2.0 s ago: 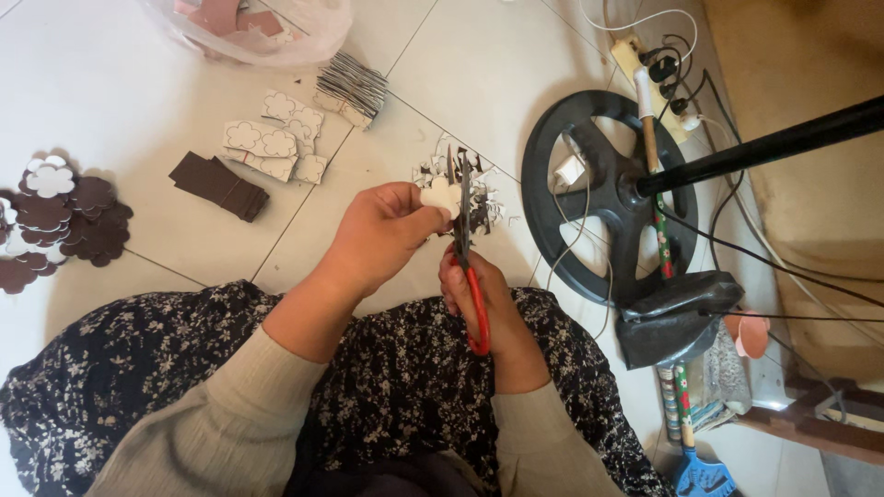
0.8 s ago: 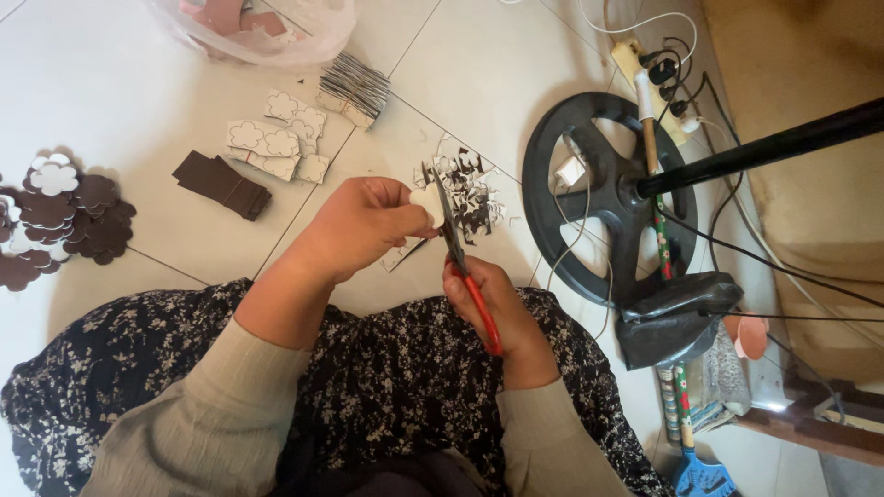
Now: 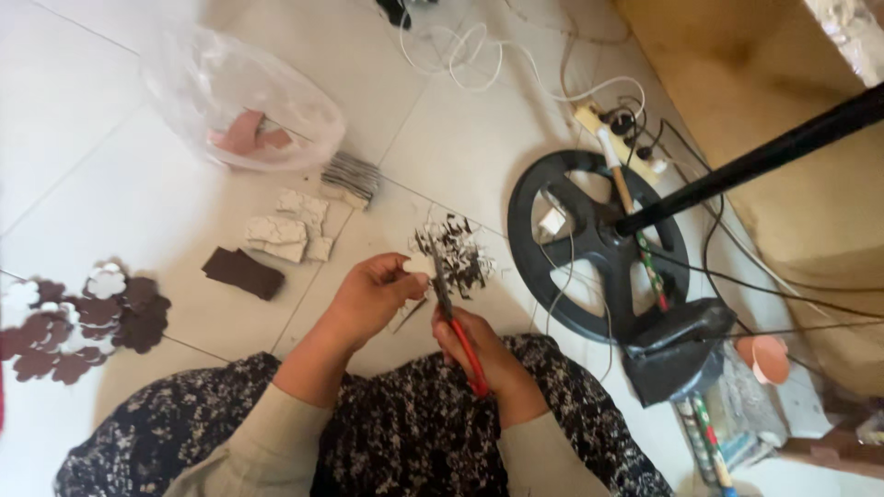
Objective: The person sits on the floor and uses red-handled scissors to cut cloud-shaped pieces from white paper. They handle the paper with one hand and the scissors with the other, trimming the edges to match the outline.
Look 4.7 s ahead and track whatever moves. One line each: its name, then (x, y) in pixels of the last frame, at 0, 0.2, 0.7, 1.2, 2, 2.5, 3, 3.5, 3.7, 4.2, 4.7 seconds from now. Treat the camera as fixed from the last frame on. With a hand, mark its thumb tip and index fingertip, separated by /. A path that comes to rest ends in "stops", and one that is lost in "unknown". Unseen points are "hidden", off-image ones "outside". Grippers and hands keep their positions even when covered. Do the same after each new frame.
red-handled scissors: (450, 318) (451, 314) (451, 314) (454, 315) (459, 319) stops
small white flower-shaped cutout: (418, 268) (423, 268) (426, 278) (430, 283) (440, 292) (445, 291) (453, 291) (450, 289) (447, 289) (441, 289) (434, 288)
left hand: (426, 274)/(426, 273) (427, 279)/(428, 282) (425, 284)/(421, 290) (431, 294)/(422, 279) (441, 287)/(437, 284) (443, 285)/(440, 280) (451, 286)/(442, 284) (446, 283)/(438, 281) (444, 284)/(437, 281) (439, 284)/(443, 277) (435, 276)/(433, 281)
right hand: (435, 323)/(432, 332) (440, 321)/(435, 334) (451, 329)/(434, 344) (445, 329)/(438, 340) (454, 336)/(445, 345) (452, 327)/(448, 340) (463, 328)/(440, 331) (455, 322)/(445, 331) (455, 324)/(451, 338) stops

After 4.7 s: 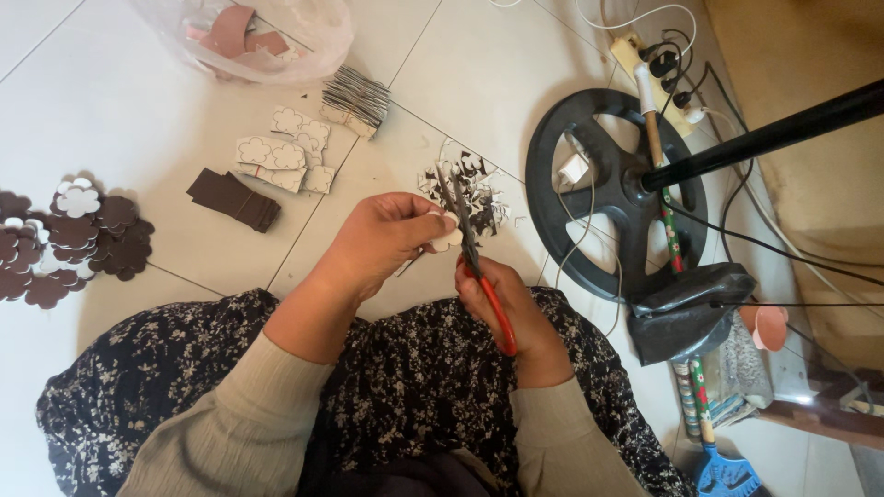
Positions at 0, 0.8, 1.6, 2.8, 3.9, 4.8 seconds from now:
red-handled scissors: (474, 264) (473, 260) (473, 240) (459, 240) (585, 239) (545, 232)
small white flower-shaped cutout: (445, 232) (448, 232) (378, 193) hidden hidden hidden
left hand: (448, 220)/(444, 225) (450, 219)/(447, 223) (387, 172)/(388, 166) (202, 214)/(139, 203) (459, 223)/(412, 153) (271, 166)/(270, 107)
right hand: (462, 278)/(459, 292) (458, 277)/(459, 287) (461, 239)/(464, 264) (445, 241)/(447, 259) (608, 223)/(557, 241) (559, 213)/(527, 237)

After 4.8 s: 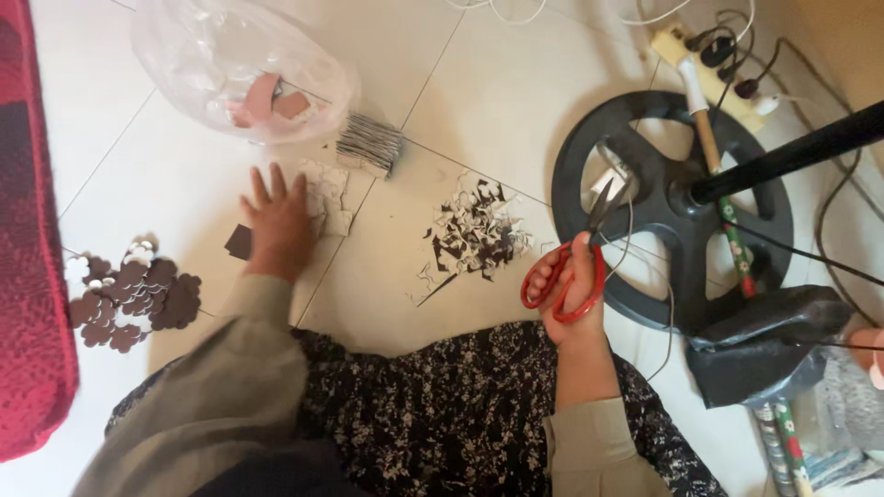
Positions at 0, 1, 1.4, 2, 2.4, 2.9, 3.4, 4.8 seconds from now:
red-handled scissors: (577, 257) (518, 266) (519, 269) (489, 277) (464, 285) (456, 295) (463, 298) (473, 298)
paper strip with cloud outlines: hidden (414, 281) (456, 284) (412, 230) (429, 249) (410, 236) (432, 236) (439, 230)
left hand: (307, 210)/(304, 158) (425, 266)/(440, 237) (439, 295)/(450, 256) (415, 217)/(414, 217) (432, 254)/(434, 238) (412, 245)/(419, 223) (434, 251)/(423, 243) (448, 258)/(436, 237)
right hand: (590, 236)/(558, 262) (486, 259)/(480, 271) (472, 267)/(493, 275) (458, 285)/(465, 290) (444, 293)/(447, 298) (436, 309)/(444, 318) (440, 311)/(446, 315) (450, 315)/(454, 312)

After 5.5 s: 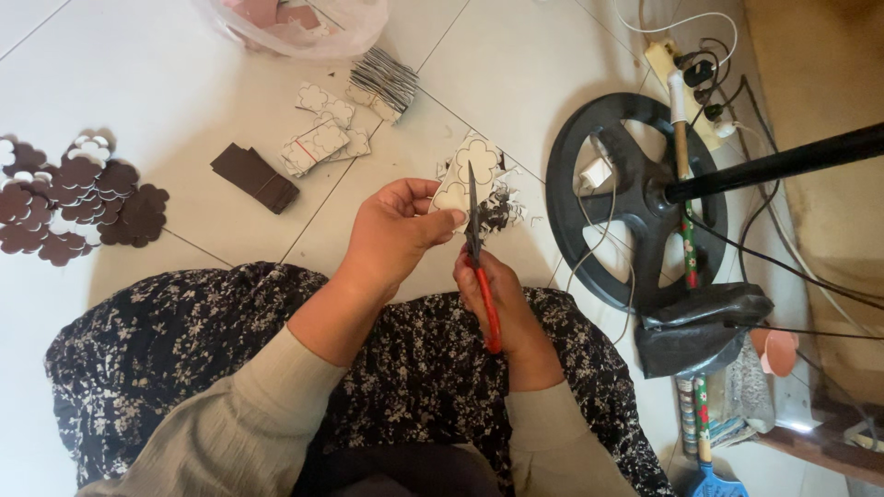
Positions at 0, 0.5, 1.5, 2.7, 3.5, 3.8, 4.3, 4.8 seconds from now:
red-handled scissors: (477, 258) (474, 262) (468, 265) (482, 267) (491, 275) stops
paper strip with cloud outlines: (464, 179) (465, 185) (459, 200) (460, 212) stops
left hand: (458, 214)/(448, 193) (451, 220)/(442, 196) (443, 229)/(423, 200) (462, 227)/(448, 230) (476, 238)/(478, 237) (479, 242)/(472, 237) (475, 241)/(470, 234) (472, 230)/(475, 233)
right hand: (459, 265)/(453, 275) (457, 272)/(458, 281) (450, 280)/(455, 285) (471, 286)/(453, 278) (485, 287)/(455, 278) (480, 278)/(451, 257) stops

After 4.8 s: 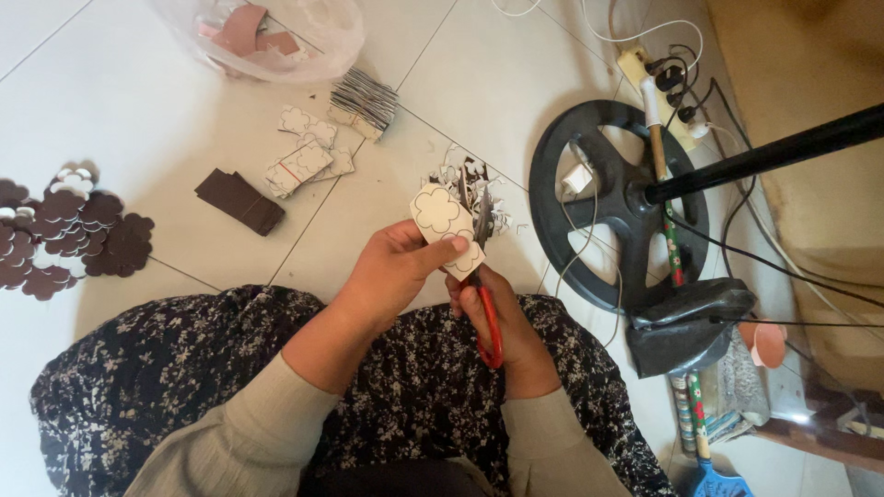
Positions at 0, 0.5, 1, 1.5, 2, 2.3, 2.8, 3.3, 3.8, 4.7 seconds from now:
red-handled scissors: (481, 279) (479, 278) (476, 279) (469, 281) (464, 280) (470, 269) stops
paper strip with cloud outlines: (446, 231) (444, 231) (441, 231) (434, 231) (433, 230) (449, 205) (450, 205) (449, 208) (448, 212) (457, 212)
left hand: (458, 242)/(462, 244) (453, 244)/(460, 242) (448, 246)/(452, 245) (441, 246)/(443, 248) (435, 244)/(440, 246) (447, 232)/(450, 231) (444, 228)/(448, 231) (440, 228)/(441, 235) (436, 232)/(437, 238) (443, 230)/(448, 233)
right hand: (469, 288)/(444, 278) (464, 287)/(455, 293) (459, 296)/(457, 300) (452, 299)/(458, 306) (450, 299)/(455, 306) (452, 281)/(451, 288) (450, 276)/(444, 288) (448, 281)/(443, 289) (449, 286)/(444, 296) (450, 274)/(442, 285)

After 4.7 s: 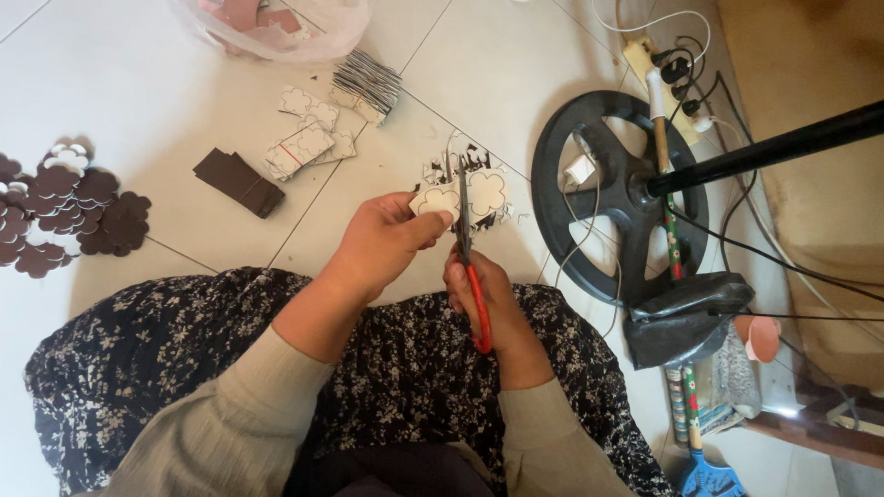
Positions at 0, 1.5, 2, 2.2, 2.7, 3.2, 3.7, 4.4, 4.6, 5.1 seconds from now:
paper strip with cloud outlines: (459, 199) (458, 214) (445, 227) (445, 226) (447, 223) (445, 222) (455, 222) (467, 222) stops
left hand: (445, 216)/(449, 220) (439, 215)/(430, 234) (425, 228)/(419, 235) (427, 227)/(424, 231) (426, 226)/(419, 238) (427, 224)/(413, 242) (432, 216)/(431, 215) (450, 225)/(443, 222) stops
right hand: (451, 261)/(442, 273) (449, 270)/(439, 280) (439, 284)/(447, 292) (439, 288)/(445, 292) (443, 284)/(445, 295) (441, 281)/(444, 294) (450, 283)/(442, 291) (461, 281)/(447, 282) (465, 281)/(448, 283) (456, 278)/(447, 285)

